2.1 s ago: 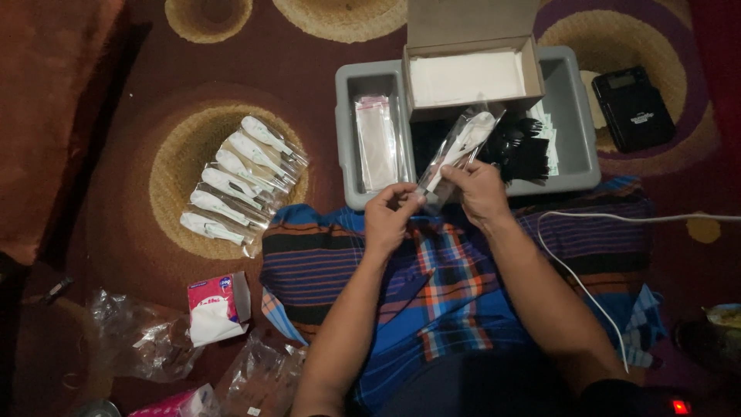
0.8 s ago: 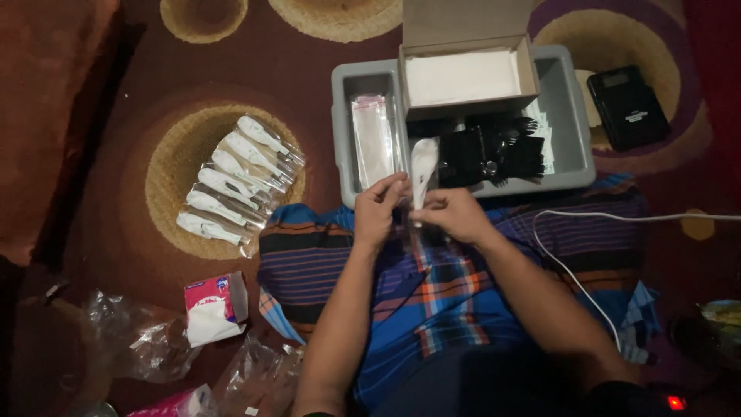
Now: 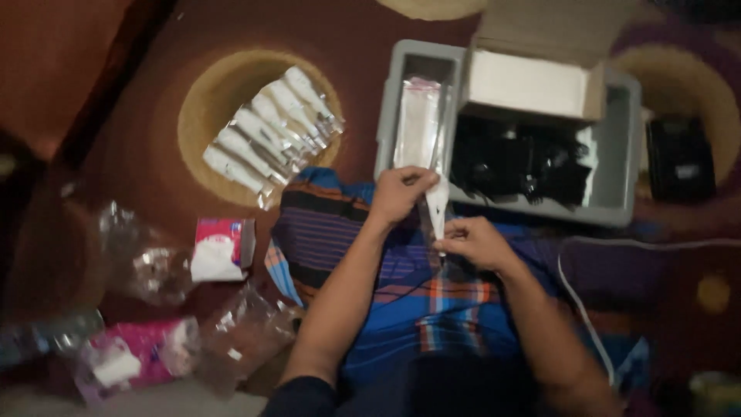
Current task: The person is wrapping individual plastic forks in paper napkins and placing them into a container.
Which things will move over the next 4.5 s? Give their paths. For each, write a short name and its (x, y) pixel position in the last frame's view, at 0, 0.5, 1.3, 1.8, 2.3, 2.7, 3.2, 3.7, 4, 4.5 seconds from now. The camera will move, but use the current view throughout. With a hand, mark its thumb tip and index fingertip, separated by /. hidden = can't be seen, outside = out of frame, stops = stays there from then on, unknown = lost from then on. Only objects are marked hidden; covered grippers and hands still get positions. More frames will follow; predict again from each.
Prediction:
napkin-wrapped cutlery in clear sleeve: (438, 214) (424, 198) (391, 178) (312, 77) (316, 79) (340, 59) (446, 129) (452, 134) stops
left hand: (436, 179)/(432, 176) (413, 178)/(406, 179) (408, 201)/(399, 197) (331, 91)/(322, 93) (328, 96)/(320, 93) (360, 86)/(347, 84) (458, 148)/(442, 139) (464, 156)/(452, 145) stops
right hand: (440, 249)/(438, 237) (435, 240)/(437, 227) (420, 222)/(420, 214) (395, 248)/(392, 242) (393, 239)/(390, 236) (452, 211)/(453, 207) (608, 178)/(616, 171) (605, 179)/(594, 180) (605, 177)/(599, 177) (648, 174)/(665, 172)

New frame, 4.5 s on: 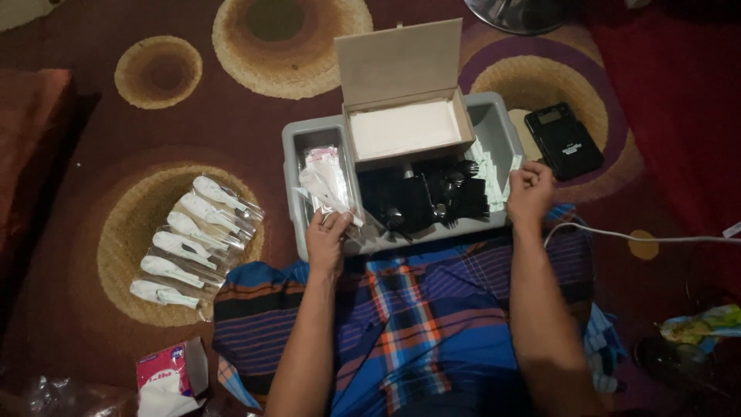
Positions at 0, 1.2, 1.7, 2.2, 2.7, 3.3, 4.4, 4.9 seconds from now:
napkin-wrapped cutlery in clear sleeve: (332, 200) (322, 201) (335, 203) (345, 206) (353, 207) (352, 211) (363, 211) (361, 210)
paper-wrapped toothpick: (512, 177) (398, 226) (385, 235) (386, 226) (384, 224) (385, 222) (386, 228) (383, 228)
left hand: (350, 216)/(337, 206) (339, 208)/(323, 205) (355, 213)/(337, 205) (365, 220)/(347, 207) (374, 224)/(354, 209) (367, 221)/(347, 207) (379, 227)/(361, 207) (378, 225)/(360, 209)
right hand: (515, 171)/(527, 165) (407, 238)/(412, 224) (399, 241)/(403, 232) (402, 234)/(408, 227) (397, 237)/(410, 226) (405, 236)/(415, 223) (394, 243)/(405, 232) (396, 237)/(397, 233)

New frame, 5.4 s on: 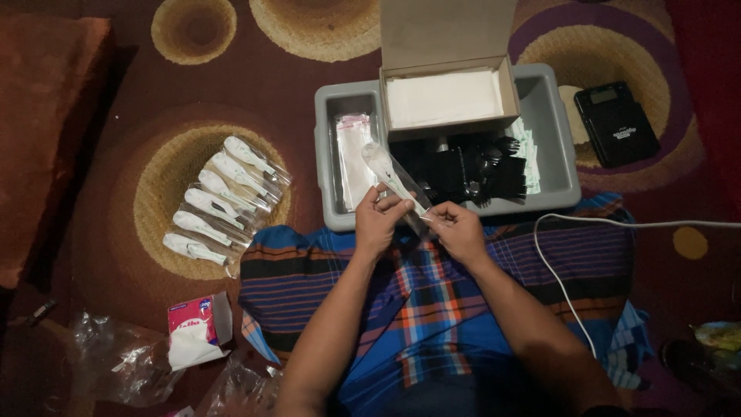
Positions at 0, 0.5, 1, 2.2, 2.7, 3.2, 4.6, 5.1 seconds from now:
napkin-wrapped cutlery in clear sleeve: (395, 185) (388, 183) (252, 151) stops
left hand: (411, 204)/(393, 182) (402, 200)/(384, 181) (279, 160)/(252, 156) (249, 159)/(230, 153) (225, 175)/(219, 176) (268, 172)/(264, 171) (438, 353)/(429, 323) (423, 321)/(415, 289)
right hand: (425, 216)/(428, 213) (424, 220)/(427, 217) (381, 273)/(379, 266) (373, 261)/(373, 262) (370, 267)/(370, 263) (387, 274)/(385, 268) (447, 352)/(431, 336) (447, 351)/(456, 340)

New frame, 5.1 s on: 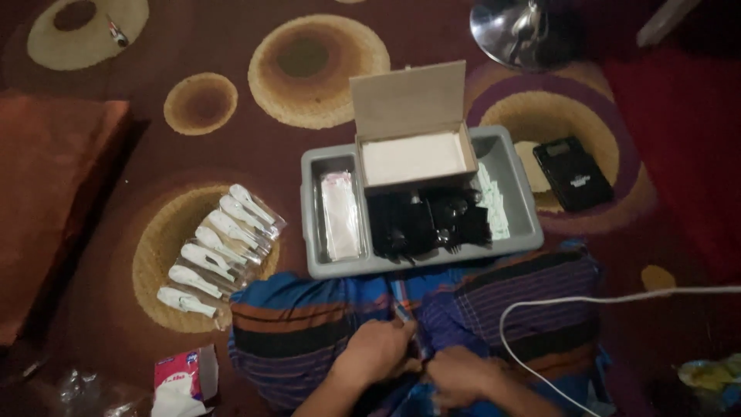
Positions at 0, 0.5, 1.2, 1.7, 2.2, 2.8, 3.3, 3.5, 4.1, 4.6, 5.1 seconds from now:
left hand: (414, 365)/(404, 332) (403, 363)/(397, 331) (408, 340)/(399, 315) (403, 331)/(395, 308) (410, 343)/(410, 324) (421, 391)/(419, 390) (422, 333)/(410, 331) (409, 278)/(404, 274) (407, 277)/(398, 278) (406, 279)/(396, 282) (389, 272)/(384, 270)
right hand: (441, 399)/(449, 387) (448, 401)/(426, 394) (457, 398)/(440, 391) (458, 395)/(442, 386) (447, 408)/(445, 401) (458, 405)/(446, 397) (463, 236)/(468, 228) (467, 243)/(471, 235) (485, 205)/(502, 198) (494, 200)/(498, 195) (438, 162)/(443, 154)

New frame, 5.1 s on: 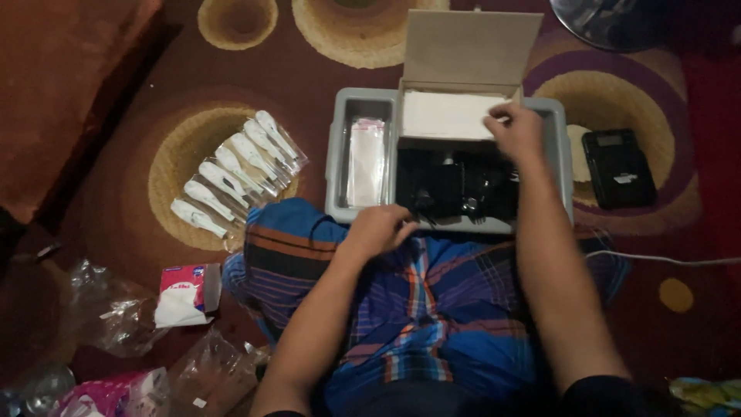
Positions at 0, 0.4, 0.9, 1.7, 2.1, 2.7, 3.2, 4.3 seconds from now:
white paper napkin: (454, 116) (454, 116) (456, 115) (487, 206) (458, 227) (442, 219) (441, 211) (391, 199)
second white paper napkin: hidden hidden hidden (493, 207) (463, 227) (448, 217) (446, 211) (473, 194)
left hand: (411, 226)/(406, 223) (410, 232)/(406, 227) (412, 238)/(409, 228) (432, 221)/(406, 163) (446, 249)/(441, 224) (431, 217)/(430, 210) (417, 207)/(413, 202) (353, 183)/(356, 182)
right hand: (485, 122)/(492, 114) (423, 121)/(436, 124) (431, 125)/(431, 128) (534, 188)/(522, 193) (489, 205)/(480, 207) (473, 220)/(474, 196) (474, 214)/(481, 189) (519, 177)/(525, 166)

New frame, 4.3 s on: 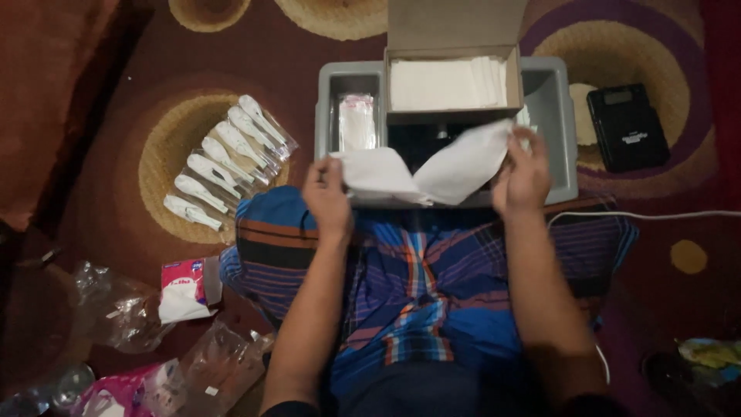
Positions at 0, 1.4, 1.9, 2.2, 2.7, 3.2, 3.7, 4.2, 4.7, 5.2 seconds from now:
white paper napkin: (376, 174) (402, 194) (415, 198) (418, 214) (433, 205) (458, 203) (452, 202) (450, 203) (461, 184) (440, 181)
second white paper napkin: (465, 163) (446, 77) stops
left hand: (336, 160)/(339, 158) (383, 182)/(385, 179) (391, 186)/(394, 182) (402, 192)/(406, 188) (421, 198)/(415, 186) (428, 218)/(423, 208) (420, 207)/(418, 202) (422, 210)/(420, 204) (450, 207)/(443, 174) (403, 176)/(403, 172)
right hand: (517, 140)/(523, 128) (448, 181)/(444, 197) (448, 210)/(428, 210) (448, 228)/(418, 225) (452, 195)/(440, 185) (507, 169)/(484, 162) (483, 180)/(465, 173) (483, 182)/(466, 172) (476, 187)/(469, 174) (481, 176)/(470, 167)

